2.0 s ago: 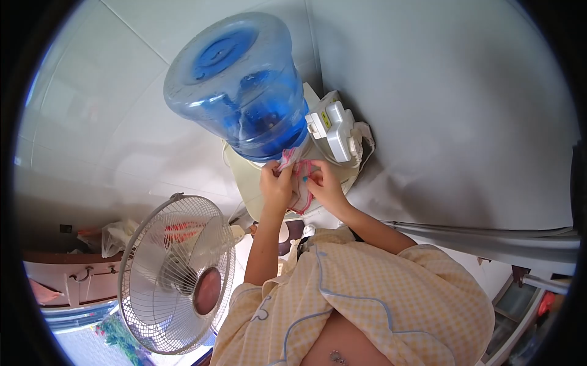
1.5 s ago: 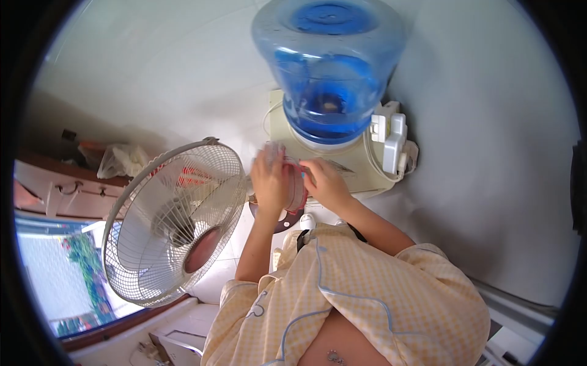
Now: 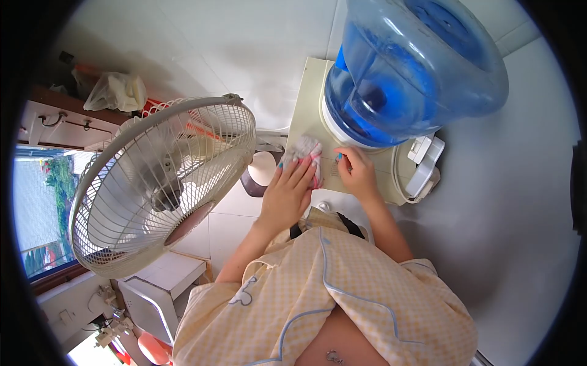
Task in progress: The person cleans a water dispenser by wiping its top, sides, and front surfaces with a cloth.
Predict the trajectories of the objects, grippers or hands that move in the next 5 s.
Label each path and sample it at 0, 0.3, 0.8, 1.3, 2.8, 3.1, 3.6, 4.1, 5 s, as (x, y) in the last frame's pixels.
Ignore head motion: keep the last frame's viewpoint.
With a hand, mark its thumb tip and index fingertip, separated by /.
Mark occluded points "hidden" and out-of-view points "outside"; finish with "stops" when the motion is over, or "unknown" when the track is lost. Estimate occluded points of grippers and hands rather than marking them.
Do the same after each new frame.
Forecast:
white cloth with pink trim: (305, 156) (308, 112) (308, 109) (314, 146) (343, 169) (342, 169) (338, 179) (359, 181) hidden
white power strip with plugs and adapters: (424, 163) (424, 163) (424, 163) (424, 163) (426, 163) (426, 163) (451, 163) (486, 148) (477, 149)
left hand: (307, 191)/(312, 165) (315, 130)/(315, 106) (320, 84)/(325, 70) (319, 176)/(322, 151) (338, 179)/(347, 166) (344, 190)/(344, 158) (331, 181)/(332, 168) (346, 202)/(362, 185) (442, 128)/(442, 105)
right hand: (342, 158)/(339, 152) (343, 160)/(340, 152) (344, 158)/(342, 152) (344, 158)/(341, 152) (433, 175)/(418, 173) (431, 173)/(420, 169) (451, 172)/(443, 172) (485, 157)/(472, 149) (477, 164)/(468, 155)

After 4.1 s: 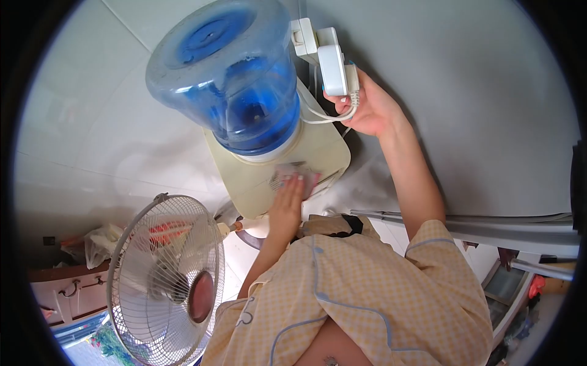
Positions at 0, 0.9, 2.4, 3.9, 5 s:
white cloth with pink trim: (295, 178) hidden (295, 75) hidden hidden
white power strip with plugs and adapters: (329, 62) (331, 71) (340, 66) (334, 70) (329, 75)
left hand: (301, 199)/(298, 178) (328, 79)/(311, 64) (332, 88)/(301, 78) (310, 86)/(292, 74) (315, 84)/(305, 70)
right hand: (349, 66)/(333, 74) (357, 77)/(340, 80) (357, 75)/(342, 78) (355, 77)/(342, 81) (352, 78)/(340, 84)

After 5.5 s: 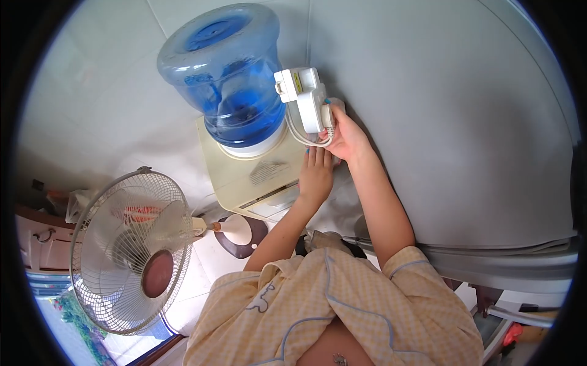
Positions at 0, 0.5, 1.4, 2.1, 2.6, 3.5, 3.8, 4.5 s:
white cloth with pink trim: (334, 159) (291, 171) (265, 180) (253, 179) (252, 171) (232, 211) (220, 201) (204, 139)
white power strip with plugs and adapters: (309, 101) (304, 123) stops
left hand: (331, 165)/(328, 146) (291, 193)/(286, 174) (273, 199)/(269, 180) (262, 194)/(250, 179) (267, 180)/(256, 167) (229, 213)/(214, 203) (218, 206)/(211, 192) (202, 134)/(196, 127)
right hand: (328, 104)/(321, 110) (322, 131)/(316, 132) (321, 175)/(330, 159) (317, 164)/(325, 157) (318, 164)/(323, 160) (251, 187)/(254, 187) (221, 184)/(209, 172) (222, 183)/(212, 168)

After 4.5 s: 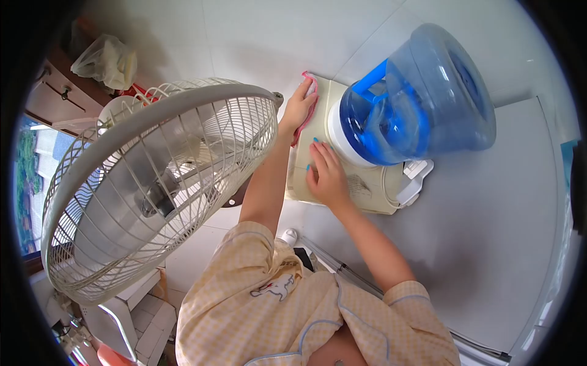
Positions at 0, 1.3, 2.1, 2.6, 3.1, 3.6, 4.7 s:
white cloth with pink trim: (309, 99) (317, 93) (315, 100) (313, 107) (314, 98) (319, 78) (306, 89)
left hand: (314, 94)/(309, 80) (318, 101)/(314, 92) (314, 113)/(313, 99) (311, 117)/(310, 109) (312, 108)/(312, 101) (318, 84)/(319, 78) (343, 96)/(349, 87)

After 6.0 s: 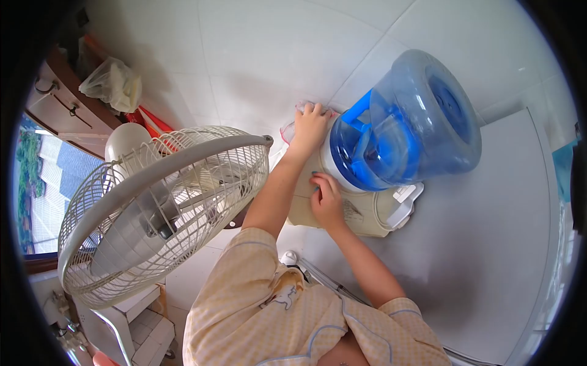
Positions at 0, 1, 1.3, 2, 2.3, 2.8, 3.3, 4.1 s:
white cloth with pink trim: (299, 119) (306, 132) (300, 119) (309, 109) (309, 111) (307, 133) (289, 197) (301, 174)
left hand: (325, 120)/(330, 113) (312, 143)/(316, 130) (323, 124)/(328, 114) (321, 118)/(329, 110) (316, 119)/(326, 112) (307, 144)/(316, 137) (289, 223)/(302, 209) (306, 194)/(315, 184)

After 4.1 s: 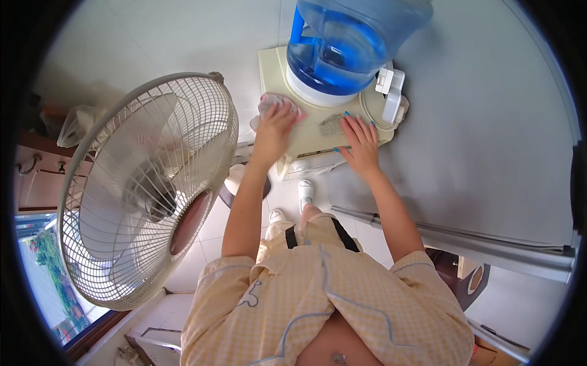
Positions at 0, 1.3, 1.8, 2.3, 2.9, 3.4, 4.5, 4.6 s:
white cloth with pink trim: (277, 108) (309, 137) (323, 139) (346, 135) (379, 131) (338, 157) (343, 238) (340, 241)
left hand: (290, 125)/(294, 111) (305, 158)/(319, 144) (323, 160)/(335, 144) (344, 158)/(354, 140) (378, 149)/(390, 135) (333, 170)/(339, 153) (325, 244)/(325, 240) (317, 244)/(316, 240)
right hand: (339, 148)/(345, 120) (384, 160)/(385, 140) (386, 159)/(386, 140) (385, 160)/(387, 140) (383, 168)/(397, 151) (337, 168)/(334, 154) (360, 238)/(358, 240) (364, 241)/(362, 244)

